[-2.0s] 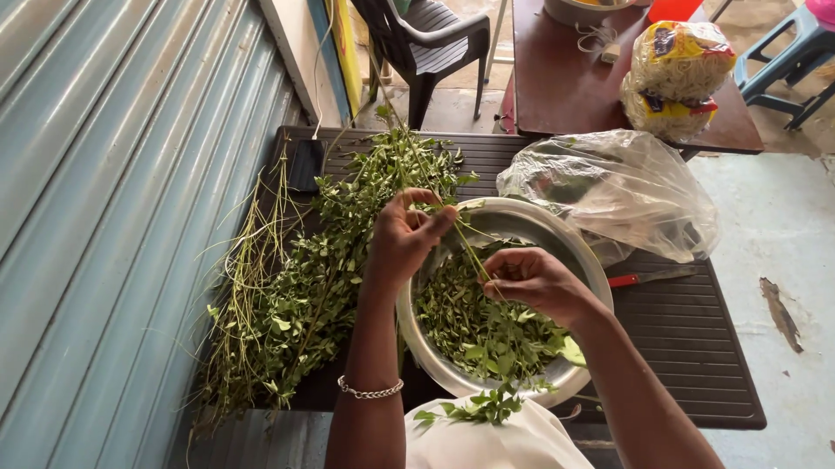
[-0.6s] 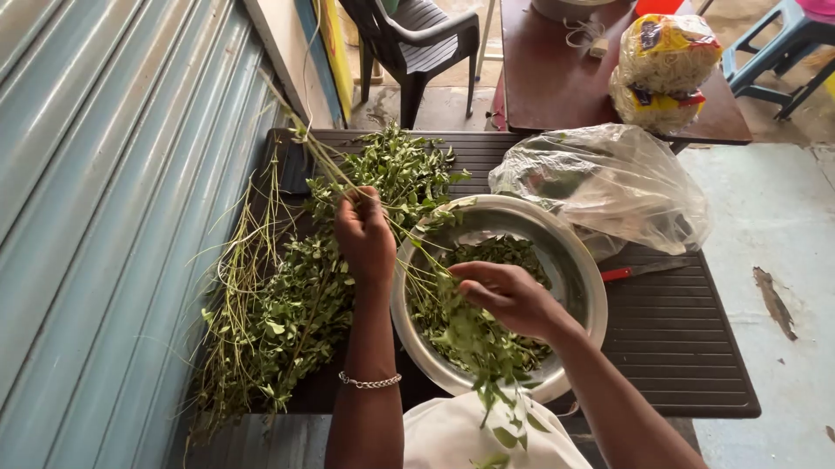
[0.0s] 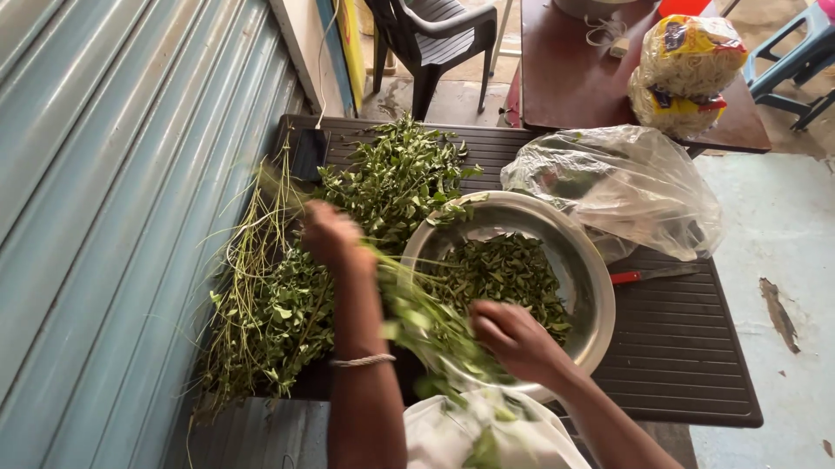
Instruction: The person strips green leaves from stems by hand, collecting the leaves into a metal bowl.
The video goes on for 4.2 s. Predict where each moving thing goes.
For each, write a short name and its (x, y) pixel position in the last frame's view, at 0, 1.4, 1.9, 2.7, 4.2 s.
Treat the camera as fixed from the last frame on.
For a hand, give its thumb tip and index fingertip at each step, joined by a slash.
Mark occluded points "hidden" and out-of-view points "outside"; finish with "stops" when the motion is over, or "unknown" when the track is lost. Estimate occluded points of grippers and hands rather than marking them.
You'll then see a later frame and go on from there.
long branching green stem: (372, 254) (302, 254) (344, 233) (308, 249) (307, 253)
left hand: (314, 207)/(327, 213) (206, 219)/(235, 228) (280, 183)/(306, 199) (247, 223)/(265, 225) (327, 236)/(331, 243)
right hand: (473, 322)/(483, 333) (563, 343)/(554, 349) (475, 326)/(470, 296) (547, 383)/(538, 398) (406, 273)/(396, 265)

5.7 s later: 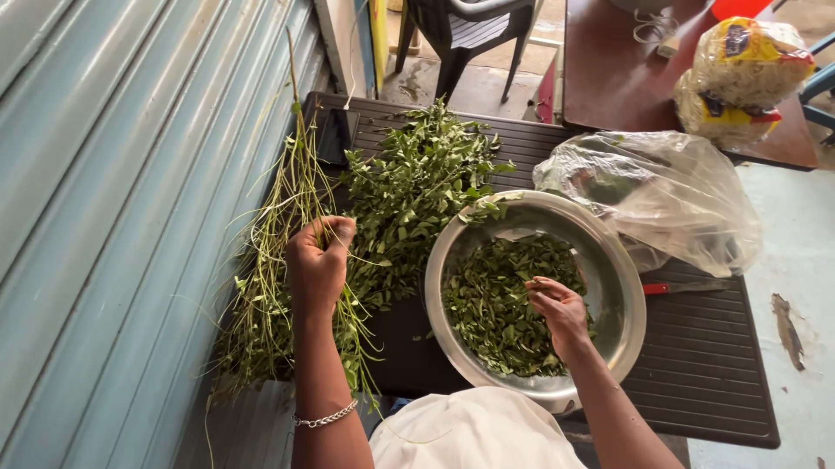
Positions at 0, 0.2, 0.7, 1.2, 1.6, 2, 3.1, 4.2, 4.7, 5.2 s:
long branching green stem: (324, 234) (320, 226) (313, 220) (321, 221) (318, 223) (327, 225) (407, 214) (406, 216) (427, 224) (422, 233)
left hand: (349, 221)/(353, 231) (331, 207)/(349, 232) (309, 201)/(344, 216) (324, 207)/(354, 224) (324, 209)/(351, 225) (328, 204)/(350, 221) (421, 204)/(417, 206) (399, 191)/(409, 195) (425, 199)/(438, 199) (407, 190)/(419, 217)
right hand: (531, 293)/(533, 280) (534, 286)/(536, 282) (515, 313)/(513, 290) (433, 312)/(437, 279) (432, 304)/(439, 304) (426, 292)/(415, 279) (448, 285)/(444, 277) (504, 314)/(495, 291) (475, 311)/(487, 306) (488, 317)/(503, 335)

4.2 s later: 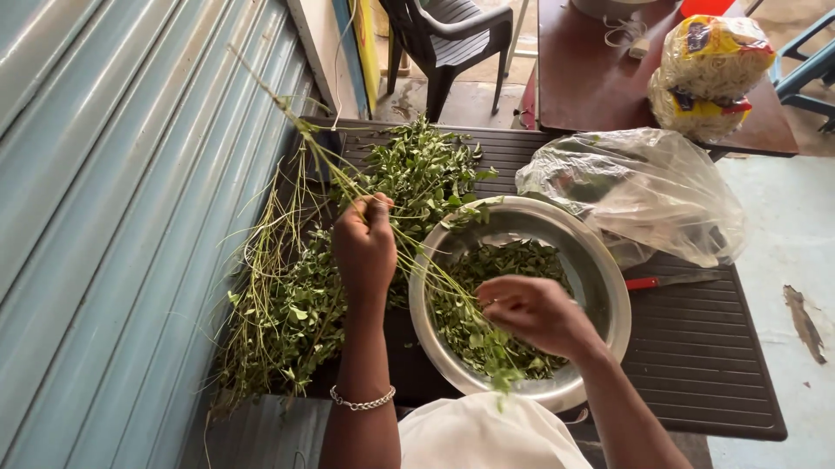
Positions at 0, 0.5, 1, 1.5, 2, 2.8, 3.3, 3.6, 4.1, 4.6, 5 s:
long branching green stem: (385, 221) (406, 228) (404, 237) (329, 253) (318, 253) (355, 239) (359, 245) (374, 261) (348, 281) (363, 249) (306, 249)
left hand: (376, 198)/(387, 202) (400, 204)/(413, 203) (387, 199)/(402, 223) (272, 217)/(295, 238) (248, 218)/(276, 230) (318, 203)/(338, 223) (323, 206)/(342, 224) (341, 217)/(357, 229) (272, 236)/(285, 241) (283, 224)/(298, 229) (247, 216)/(268, 226)
right hand: (486, 309)/(478, 288) (460, 308)/(472, 303) (471, 313)/(487, 329) (539, 333)/(530, 339) (531, 304)/(525, 284) (456, 321)/(457, 322) (459, 316)/(467, 332) (462, 351)/(463, 371) (508, 377)/(514, 399) (474, 343)/(480, 297) (544, 309)/(543, 279)

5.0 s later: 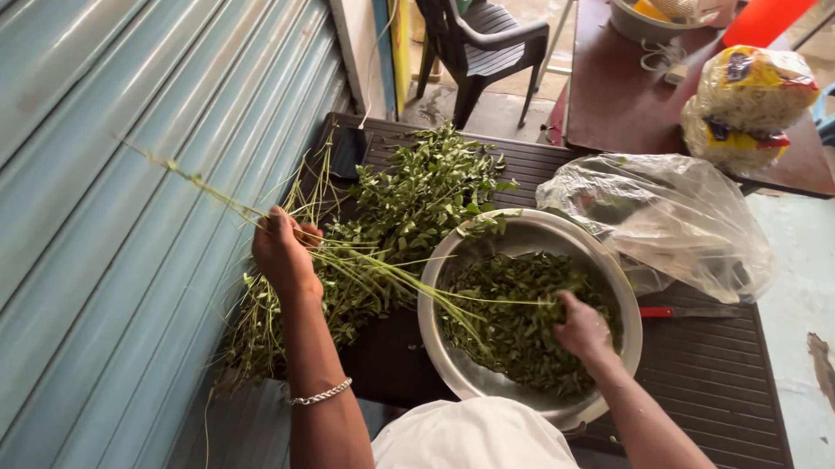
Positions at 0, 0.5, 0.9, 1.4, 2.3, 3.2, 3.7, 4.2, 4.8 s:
long branching green stem: (326, 245) (231, 219) (253, 243) (278, 247) stops
leafy branch with brownish stalk: hidden (338, 276) (338, 276) (364, 238) (343, 237) (558, 238) (476, 289) (439, 311) (447, 331)
left hand: (272, 208)/(291, 220) (243, 197)/(218, 173) (257, 199)/(247, 158) (350, 287)/(349, 301) (317, 264)/(325, 252) (546, 182)/(551, 156) (486, 277)/(499, 269) (492, 282)/(499, 270) (574, 247)/(562, 252)
right hand: (556, 327)/(558, 297) (538, 373)/(521, 351) (543, 326)/(536, 309) (530, 350)/(539, 341) (564, 312)/(570, 297) (469, 271)/(475, 243) (645, 265)/(622, 252) (568, 288)/(555, 286) (568, 302)/(561, 316)

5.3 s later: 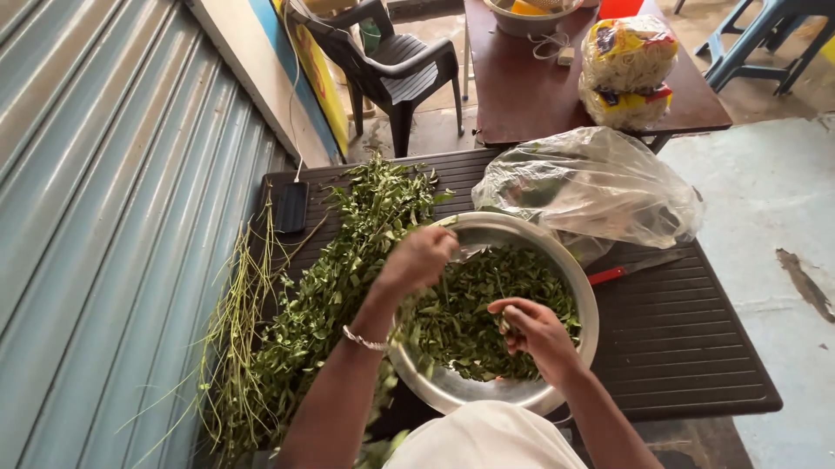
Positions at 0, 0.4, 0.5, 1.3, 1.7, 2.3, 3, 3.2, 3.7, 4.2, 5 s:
leafy branch with brownish stalk: (398, 341) (341, 385) (351, 395) (289, 399) (361, 381) (412, 379) (417, 385) (413, 381) (413, 373) (420, 373) (424, 368)
left hand: (451, 245)/(455, 255) (489, 269)/(480, 277) (483, 275)/(475, 283) (357, 256)/(347, 289) (395, 255)/(396, 296) (476, 267)/(446, 279) (469, 275)/(470, 272) (448, 256)/(450, 261) (463, 253)/(460, 248) (460, 249)/(459, 248) (469, 245)/(468, 246)
right hand: (507, 310)/(492, 311) (491, 306)/(489, 322) (489, 309)/(488, 327) (487, 330)/(481, 296) (477, 362)/(461, 340) (448, 301)/(438, 295) (466, 292)/(466, 305) (469, 295)/(470, 306) (456, 307)/(451, 289) (452, 302)/(461, 310) (450, 309)/(447, 311)

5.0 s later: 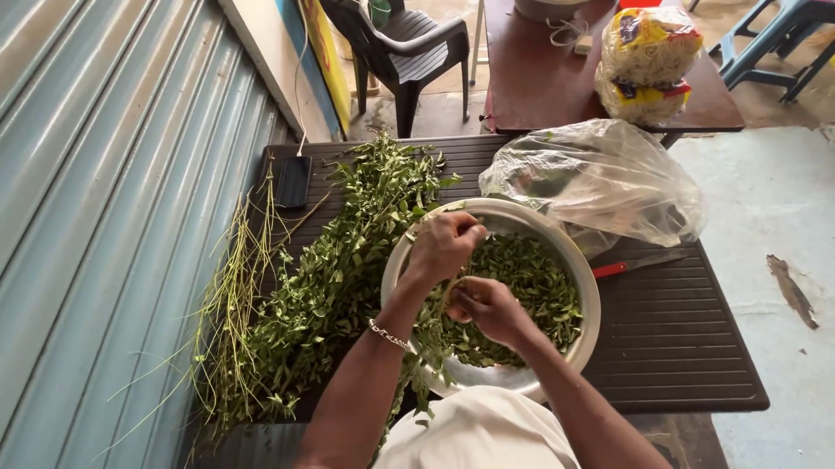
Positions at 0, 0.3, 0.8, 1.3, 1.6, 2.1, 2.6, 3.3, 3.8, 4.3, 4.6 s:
leafy branch with brownish stalk: (424, 349) (391, 338) (413, 344) (411, 335) (414, 344) (387, 328) (412, 334) (408, 327) (388, 328) (420, 322) (419, 324)
left hand: (479, 230)/(477, 231) (422, 198)/(428, 204) (462, 209)/(475, 219) (457, 194)/(472, 201) (480, 197)/(494, 208) (413, 163)/(425, 164) (444, 172)/(452, 178) (472, 167)/(487, 178) (393, 149)/(407, 153) (465, 155)/(476, 165) (462, 157)/(475, 166)
right hand: (454, 293)/(450, 295) (490, 315)/(479, 301) (444, 302)/(443, 313) (462, 318)/(452, 283) (433, 307)/(420, 304) (474, 323)/(465, 306) (451, 309)/(452, 324) (421, 316)/(409, 310) (480, 338)/(478, 351) (418, 337)/(406, 309) (418, 337)/(409, 335)

